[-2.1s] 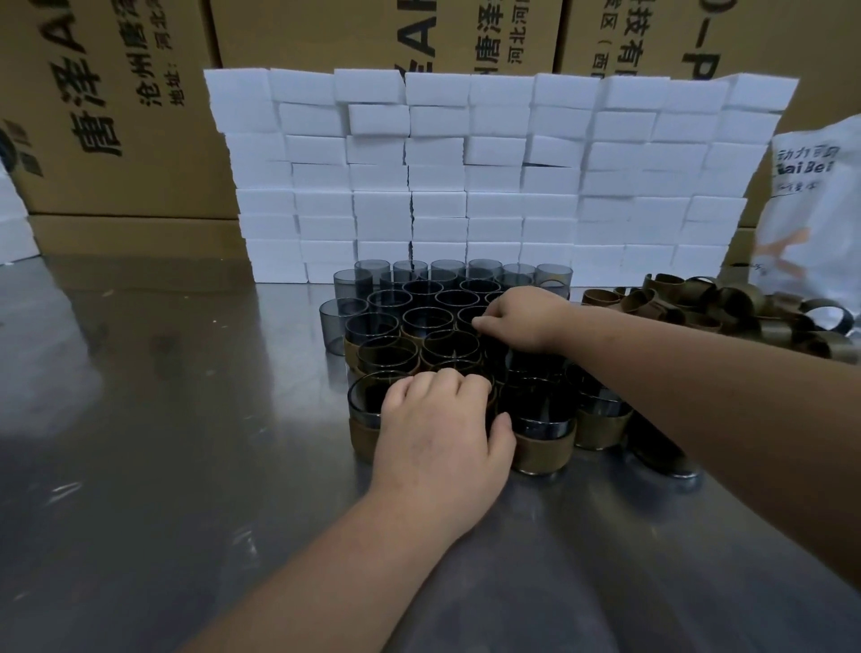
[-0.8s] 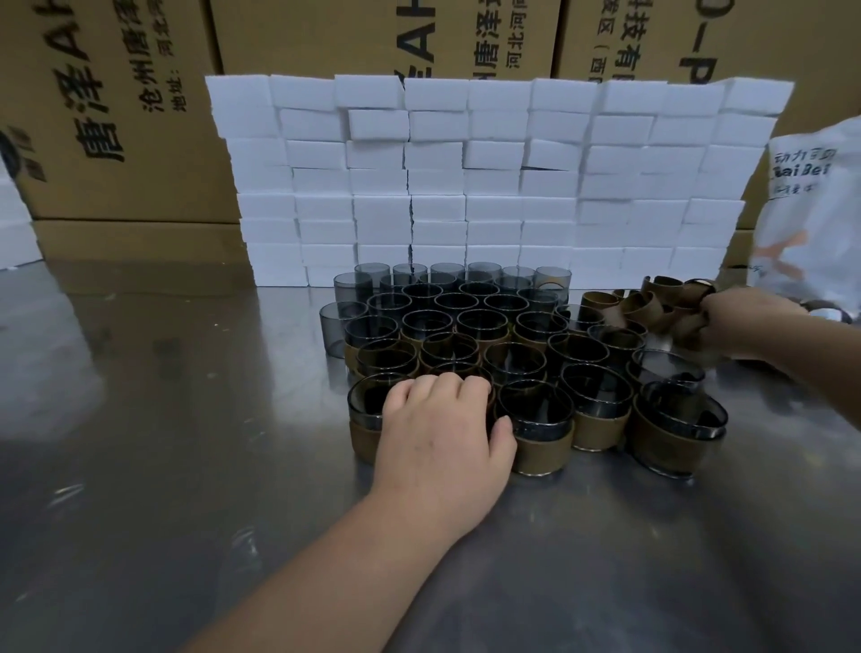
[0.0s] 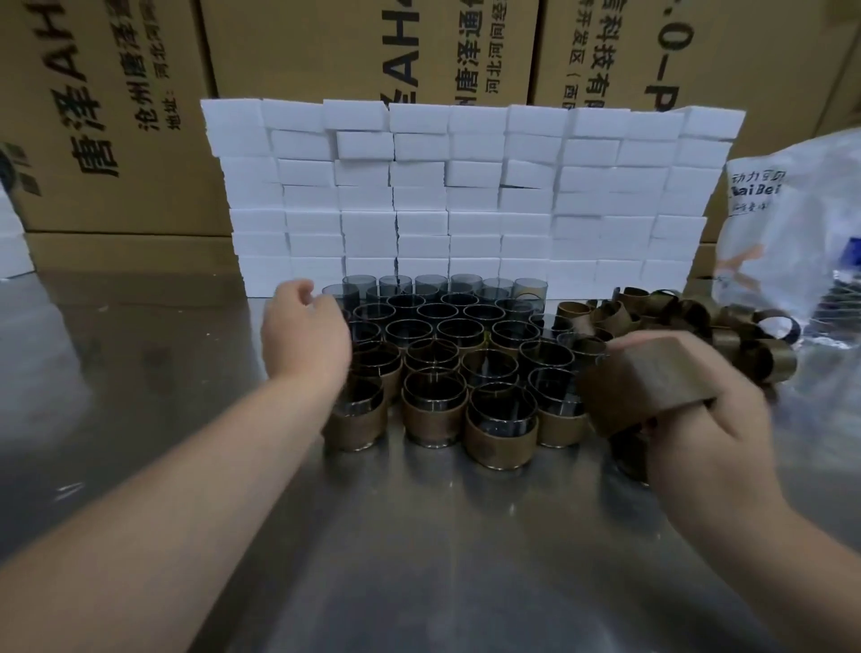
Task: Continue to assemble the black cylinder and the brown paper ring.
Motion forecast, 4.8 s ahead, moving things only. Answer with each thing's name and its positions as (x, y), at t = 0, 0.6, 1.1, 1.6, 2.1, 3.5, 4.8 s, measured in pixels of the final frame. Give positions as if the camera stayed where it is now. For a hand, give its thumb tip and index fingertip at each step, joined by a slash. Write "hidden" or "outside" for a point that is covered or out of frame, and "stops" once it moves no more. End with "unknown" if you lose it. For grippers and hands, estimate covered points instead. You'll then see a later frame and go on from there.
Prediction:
smoky black glass cylinder: (325, 329) (323, 324) (327, 320) (312, 285) (470, 332) (508, 365) (513, 367)
brown paper ring: (646, 384) (686, 357) (656, 362) (654, 363) (576, 372) (509, 376) (511, 359)
left hand: (311, 294)/(315, 282) (289, 322)/(319, 320) (307, 365)/(335, 305) (303, 284)/(289, 285) (412, 297)/(411, 309) (482, 387)/(467, 316) (490, 340)/(493, 309)
right hand: (644, 375)/(599, 353) (687, 361)/(661, 347) (660, 354)/(634, 352) (659, 354)/(647, 337) (577, 367)/(592, 286) (490, 427)/(511, 334) (514, 402)/(519, 346)

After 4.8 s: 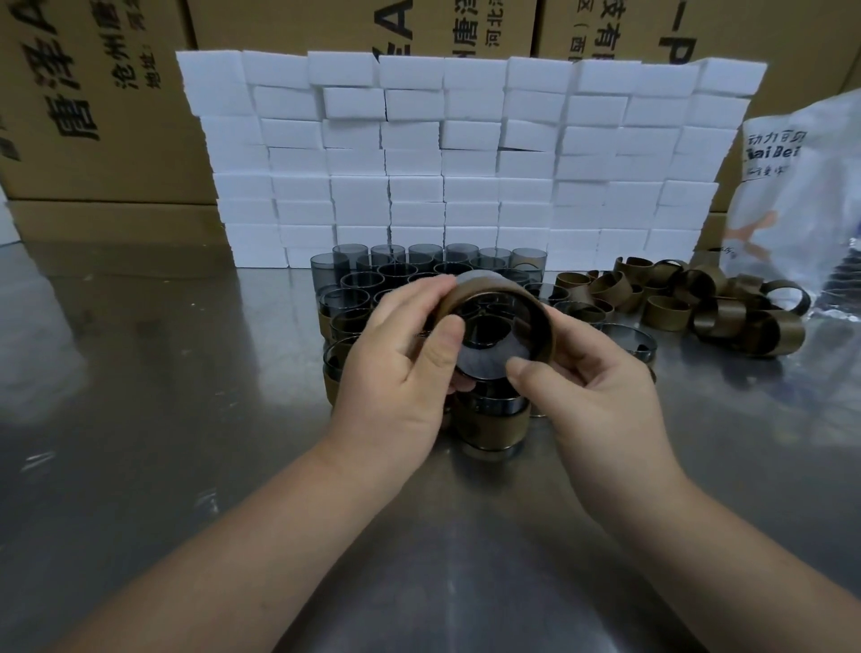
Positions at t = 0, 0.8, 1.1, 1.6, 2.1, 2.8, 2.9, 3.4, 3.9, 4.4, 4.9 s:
smoky black glass cylinder: (492, 330) (501, 325) (499, 328) (500, 330) (502, 332) (479, 364) (479, 366) (480, 368) (478, 370) (481, 371) (271, 289)
brown paper ring: (494, 323) (501, 322) (499, 323) (500, 326) (502, 321) (481, 371) (482, 371) (482, 372) (481, 373) (483, 376) (292, 303)
left hand: (468, 301)/(473, 267) (456, 311)/(500, 306) (456, 318)/(499, 302) (456, 322)/(499, 307) (458, 324)/(496, 288) (471, 359)/(471, 342) (471, 358)/(471, 346) (469, 358)/(469, 353) (469, 357)/(463, 364) (452, 347)/(465, 355) (285, 286)/(277, 294)
right hand: (499, 371)/(503, 310) (553, 324)/(510, 302) (553, 331)/(509, 299) (544, 323)/(507, 298) (531, 326)/(512, 289) (497, 385)/(491, 311) (495, 384)/(483, 314) (501, 390)/(482, 317) (493, 382)/(473, 318) (495, 388)/(495, 311) (461, 404)/(444, 384)

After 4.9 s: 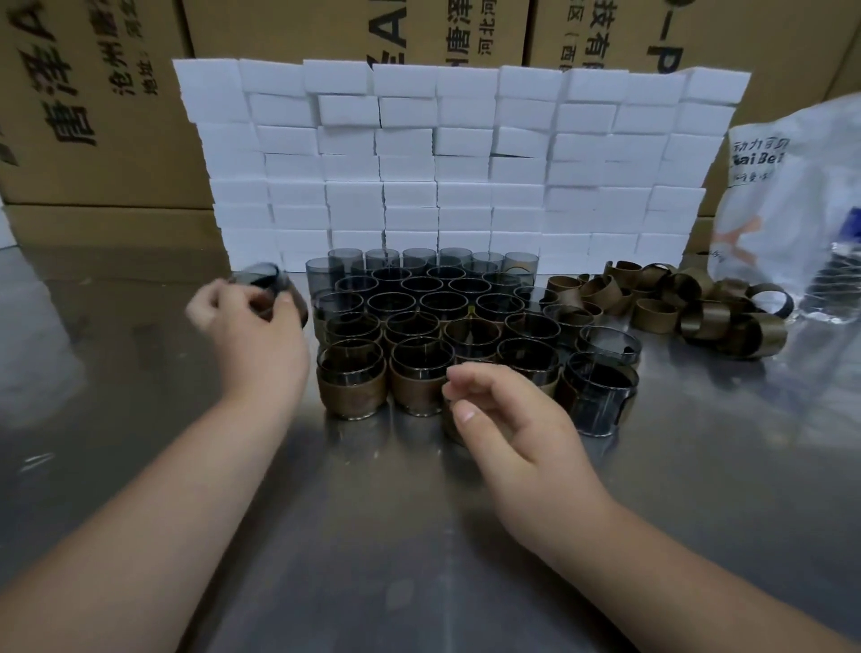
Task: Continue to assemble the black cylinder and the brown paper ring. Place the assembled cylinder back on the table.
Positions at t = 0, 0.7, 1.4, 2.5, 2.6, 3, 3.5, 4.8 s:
smoky black glass cylinder: (266, 294) (309, 340) (308, 340) (294, 345) stops
brown paper ring: (287, 307) (313, 354) (312, 352) (294, 360) stops
smoky black glass cylinder: hidden hidden hidden hidden hidden hidden (483, 285) (482, 328)
brown paper ring: hidden hidden (557, 293) (464, 332) (442, 326) (423, 328) (424, 330) (442, 345)
left hand: (280, 290)/(272, 298) (282, 311)/(274, 293) (274, 318)/(287, 318) (469, 370)/(436, 280) (454, 356)/(413, 277) (440, 362)/(387, 301) (441, 365)/(393, 301) (479, 352)/(419, 282)
right hand: (447, 404)/(430, 385) (470, 380)/(454, 363) (584, 291)/(549, 286) (454, 305)/(430, 310) (461, 282)/(449, 313) (484, 275)/(459, 276) (471, 268)/(475, 274) (466, 354)/(499, 274)

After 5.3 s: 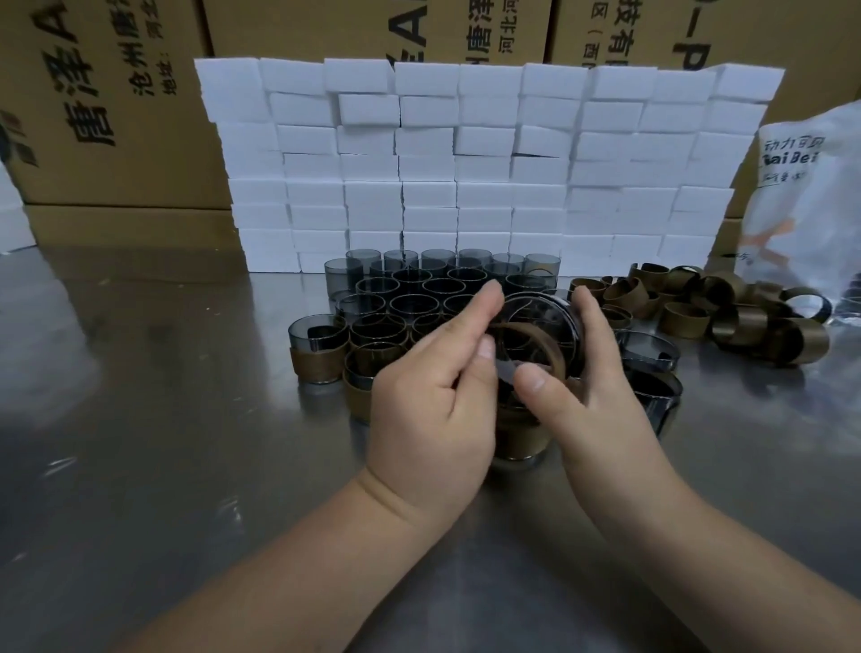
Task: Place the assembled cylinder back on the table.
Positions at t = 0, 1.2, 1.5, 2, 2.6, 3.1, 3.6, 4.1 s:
smoky black glass cylinder: (535, 337) (519, 353) (514, 353) (528, 353) (516, 354) (527, 348) (533, 349) (516, 325)
brown paper ring: (522, 361) (517, 346) (512, 350) (526, 349) (519, 348) (530, 344) (536, 345) (518, 322)
left hand: (493, 330)/(499, 267) (487, 345)/(514, 296) (471, 348)/(487, 301) (473, 330)/(494, 296) (473, 323)/(488, 291) (479, 319)/(505, 284) (484, 321)/(508, 280) (472, 303)/(512, 319)
right hand: (513, 387)/(566, 265) (523, 385)/(548, 282) (493, 401)/(538, 289) (528, 408)/(556, 286) (543, 400)/(554, 286) (539, 397)/(540, 293) (544, 401)/(530, 302) (552, 347)/(515, 313)

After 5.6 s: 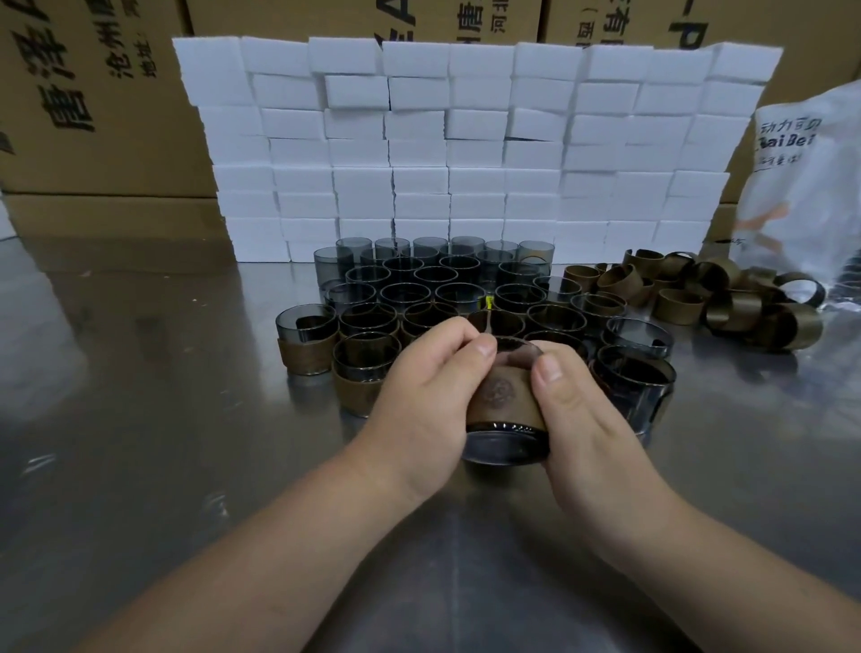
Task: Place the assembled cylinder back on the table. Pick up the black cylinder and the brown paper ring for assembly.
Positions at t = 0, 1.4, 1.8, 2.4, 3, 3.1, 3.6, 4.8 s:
smoky black glass cylinder: (504, 401) (483, 367) (476, 349) (472, 330) (499, 209) (492, 233) (485, 247) (482, 263)
brown paper ring: (504, 396) (484, 405) (473, 376) (466, 368) (507, 234) (502, 258) (497, 272) hidden
left hand: (495, 335)/(499, 389) (423, 319)/(449, 313) (411, 326)/(443, 330) (406, 324)/(437, 355) (473, 365)/(470, 336) (474, 367)/(470, 345) (469, 369)/(473, 369) (466, 367)/(473, 367)
right hand: (519, 349)/(482, 363) (490, 414)/(513, 390) (493, 395)/(528, 380) (496, 385)/(509, 372) (510, 211)/(532, 220) (502, 239)/(522, 243) (502, 252)/(520, 255) (482, 277)/(502, 288)

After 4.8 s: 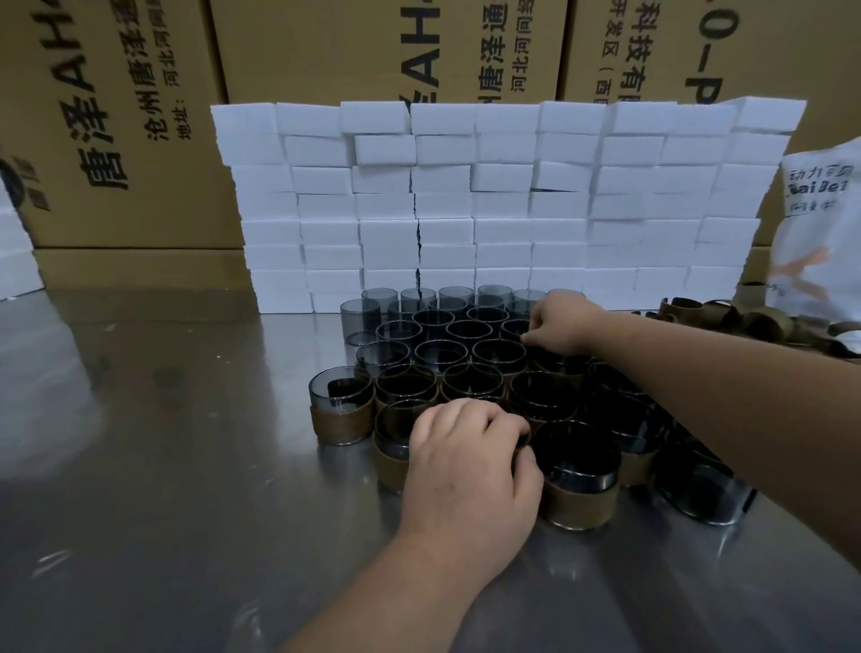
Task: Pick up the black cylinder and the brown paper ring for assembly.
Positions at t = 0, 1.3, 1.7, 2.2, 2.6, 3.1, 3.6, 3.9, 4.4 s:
smoky black glass cylinder: (533, 327) (573, 334) hidden hidden hidden hidden hidden hidden hidden
brown paper ring: hidden (706, 304) (623, 343) (549, 408) (545, 406) (542, 406) (529, 401) (548, 420) (598, 464)
smoky black glass cylinder: (662, 373) (662, 373) (662, 373) (662, 373) (659, 373) (654, 347) (683, 322) (683, 397) (640, 447)
left hand: (527, 447)/(529, 442) (524, 455)/(524, 443) (585, 462)/(522, 353) (573, 450)/(511, 375) (564, 449)/(507, 371) (561, 449)/(505, 373) (559, 436)/(491, 364) (600, 448)/(519, 362) (645, 485)/(568, 376)
right hand: (517, 331)/(539, 343) (734, 287)/(731, 291) (635, 286)/(630, 312) (617, 309)/(610, 322) (634, 353)/(624, 362) (664, 328)/(637, 324) (655, 310)/(689, 231) (644, 383)/(693, 298) (659, 497)/(612, 364)

